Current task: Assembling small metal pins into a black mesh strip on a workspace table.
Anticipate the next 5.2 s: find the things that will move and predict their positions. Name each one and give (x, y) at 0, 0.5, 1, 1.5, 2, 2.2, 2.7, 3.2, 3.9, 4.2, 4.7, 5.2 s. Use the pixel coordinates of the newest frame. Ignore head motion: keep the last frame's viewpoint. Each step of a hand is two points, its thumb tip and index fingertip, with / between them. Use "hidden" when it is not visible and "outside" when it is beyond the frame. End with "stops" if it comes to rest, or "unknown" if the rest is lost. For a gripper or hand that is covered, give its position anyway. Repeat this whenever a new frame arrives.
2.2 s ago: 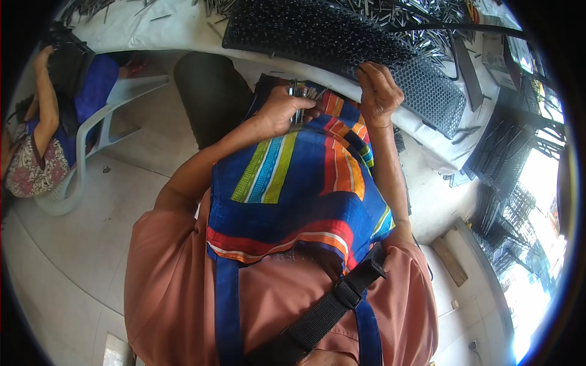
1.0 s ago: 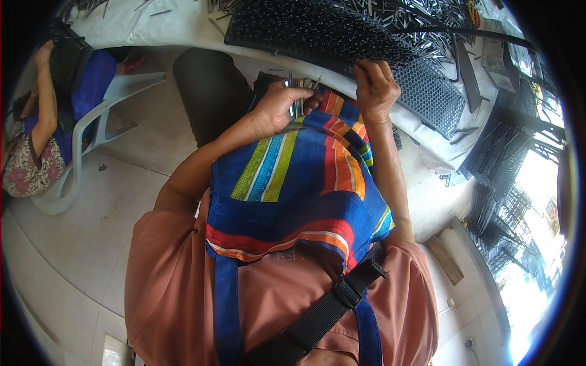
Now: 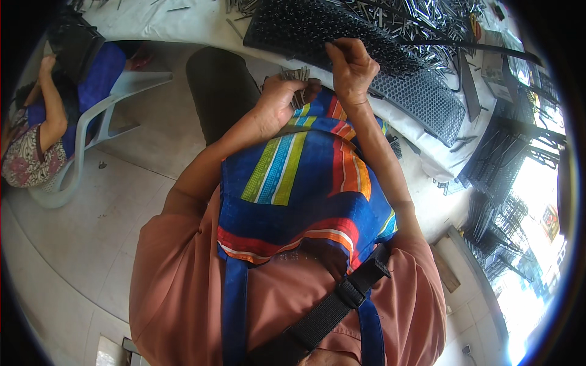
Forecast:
bundle of metal pins: (297, 85) (295, 85) (298, 83) (299, 81) (298, 80) (300, 80) (303, 77) (308, 102) (306, 83) (309, 81) (312, 80) (314, 76)
left hand: (306, 82)/(311, 77) (305, 78)/(307, 74) (306, 77)/(309, 75) (305, 73)/(310, 70) (305, 73)/(310, 73) (306, 73)/(311, 72) (314, 73)/(317, 67) (314, 114)/(317, 109) (316, 81)/(319, 76) (318, 78)/(321, 75) (319, 72)/(324, 72) (323, 73)/(325, 68)
right hand: (330, 45)/(335, 45) (326, 42)/(330, 41) (328, 43)/(333, 42) (318, 57)/(322, 49) (341, 46)/(344, 44) (323, 52)/(325, 48) (326, 61)/(331, 54) (341, 50)/(343, 48) (327, 70)/(330, 66) (350, 55)/(353, 52) (342, 53)/(346, 51) (339, 53)/(342, 50)

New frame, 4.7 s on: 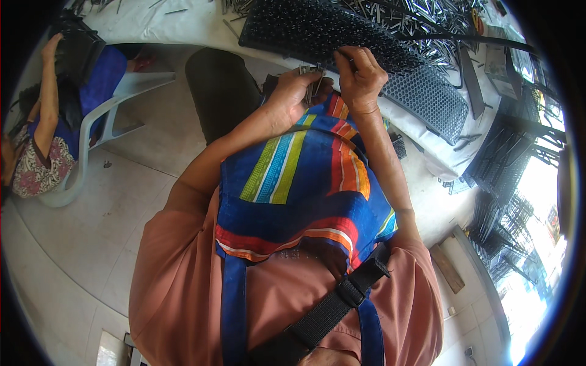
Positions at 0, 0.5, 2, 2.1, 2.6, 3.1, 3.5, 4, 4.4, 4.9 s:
bundle of metal pins: (311, 82) (313, 78) (315, 82) (315, 82) (319, 82) (320, 84) (321, 84) (322, 88) (319, 91) (321, 111)
left hand: (318, 74)/(324, 75) (322, 75)/(325, 71) (324, 79)/(328, 76) (324, 79)/(328, 76) (328, 77)/(333, 74) (328, 82)/(333, 80) (333, 81)/(338, 76) (331, 88)/(339, 89) (328, 91)/(333, 88) (338, 122)/(343, 114)
right hand: (340, 54)/(343, 53) (337, 55)/(340, 51) (345, 58)/(349, 54) (344, 59)/(347, 54) (347, 69)/(349, 65) (353, 60)/(356, 57) (346, 69)/(349, 65) (361, 58)/(364, 58) (346, 68)/(348, 64) (331, 104)/(326, 94)

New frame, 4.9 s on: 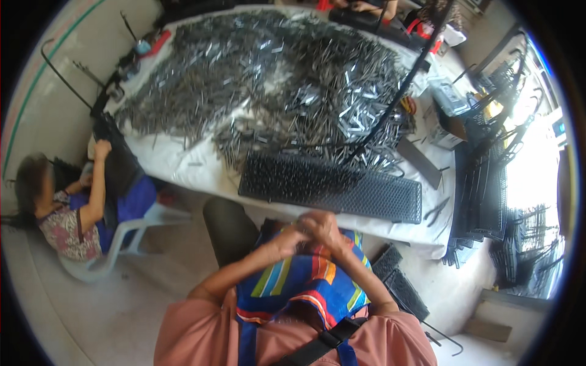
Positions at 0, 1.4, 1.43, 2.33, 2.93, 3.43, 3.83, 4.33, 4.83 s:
black mesh strip: (330, 187) (330, 187) (330, 187) (337, 186) (336, 192) (363, 192) stops
bundle of metal pins: (300, 232) (343, 241) (345, 241) (329, 235) (340, 229) (354, 226) (353, 221) (352, 218) (352, 215)
left hand: (314, 237)/(317, 231) (353, 244)/(357, 239) (355, 244)/(359, 239) (340, 234)/(342, 231) (349, 227)/(350, 225) (362, 226)/(363, 222) (358, 219)/(362, 215) (357, 215)/(360, 211) (358, 213)/(363, 208)
right hand: (307, 226)/(303, 219) (345, 238)/(342, 239) (349, 236)/(345, 236) (426, 210)/(426, 216) (401, 225)/(412, 221) (370, 220)/(368, 221) (385, 191)/(386, 191) (368, 188)/(369, 184) (374, 200)/(375, 200)

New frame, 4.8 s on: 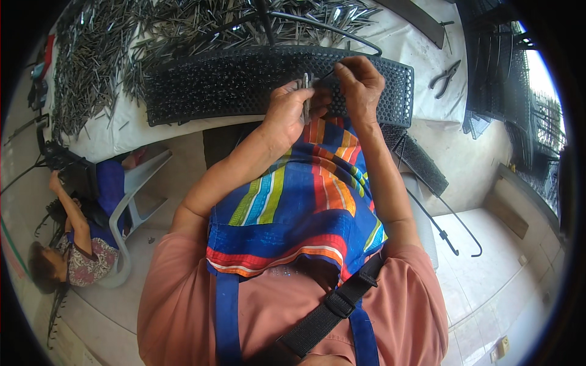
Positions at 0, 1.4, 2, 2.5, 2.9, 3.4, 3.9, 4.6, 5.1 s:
bundle of metal pins: (307, 96) (313, 96) (315, 97) (316, 98) (314, 99) (321, 99) (320, 101) (322, 106) (329, 108)
left hand: (314, 92)/(320, 82) (319, 94)/(323, 83) (322, 94)/(326, 84) (324, 96)/(327, 83) (322, 98)/(328, 87) (328, 95)/(332, 87) (326, 98)/(333, 92) (328, 102)/(337, 98) (338, 105)/(346, 102)
right hand: (334, 69)/(336, 68) (342, 53)/(343, 50) (334, 63)/(330, 55) (337, 69)/(339, 65) (354, 61)/(356, 58) (342, 74)/(343, 68) (359, 61)/(362, 59) (353, 66)/(356, 61) (349, 77)/(347, 78)

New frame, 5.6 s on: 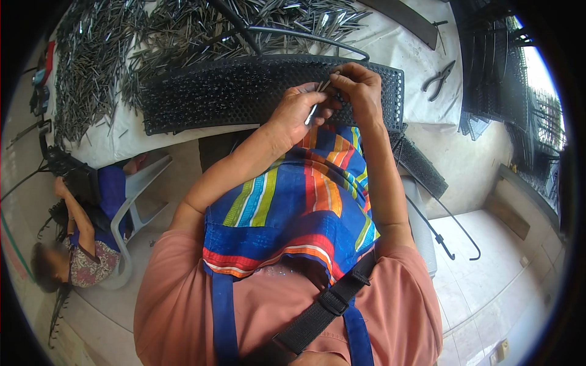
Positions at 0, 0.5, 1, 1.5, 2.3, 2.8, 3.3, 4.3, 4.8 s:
bundle of metal pins: (316, 101) (319, 102) (321, 92) (320, 88) (337, 84) hidden hidden hidden hidden
left hand: (327, 96)/(333, 92) (326, 109)/(336, 93) (329, 98)/(336, 86) (328, 96)/(336, 90) (347, 92)/(353, 93) (344, 93)/(345, 90) (343, 97)/(346, 96) (212, 17)/(189, 13) (223, 14)/(198, 12)
right hand: (336, 73)/(334, 73) (348, 60)/(350, 58) (335, 84)/(336, 77) (354, 64)/(356, 60) (345, 79)/(343, 79) (360, 64)/(364, 63) (352, 70)/(354, 66) stops

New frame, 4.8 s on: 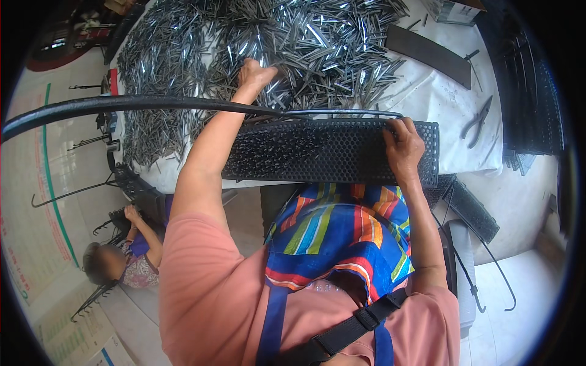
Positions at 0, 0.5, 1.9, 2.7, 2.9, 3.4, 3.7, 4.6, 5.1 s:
black mesh strip: (322, 151) (325, 151) (319, 148) (319, 148) (319, 148) (319, 148) (319, 148) (319, 148) (319, 138)
bundle of metal pins: (251, 51) (250, 52) (282, 33) (300, 29) (297, 32) (235, 59) (258, 129) (326, 177) (323, 169)
left hand: (274, 70)/(252, 67) (267, 74)/(258, 75) (287, 18)/(283, 19) (302, 18)/(297, 16) (313, 25)/(309, 23) (223, 42)/(225, 43) (272, 121)/(272, 110) (340, 182)/(341, 173) (337, 173)/(338, 167)
right hand: (388, 130)/(391, 123) (391, 131)/(393, 125) (325, 13)/(294, 19) (328, 19)/(301, 20) (322, 23)/(313, 28) (313, 20)/(312, 30) (365, 85)/(363, 87) (344, 169)/(343, 169) (419, 127)/(431, 130)

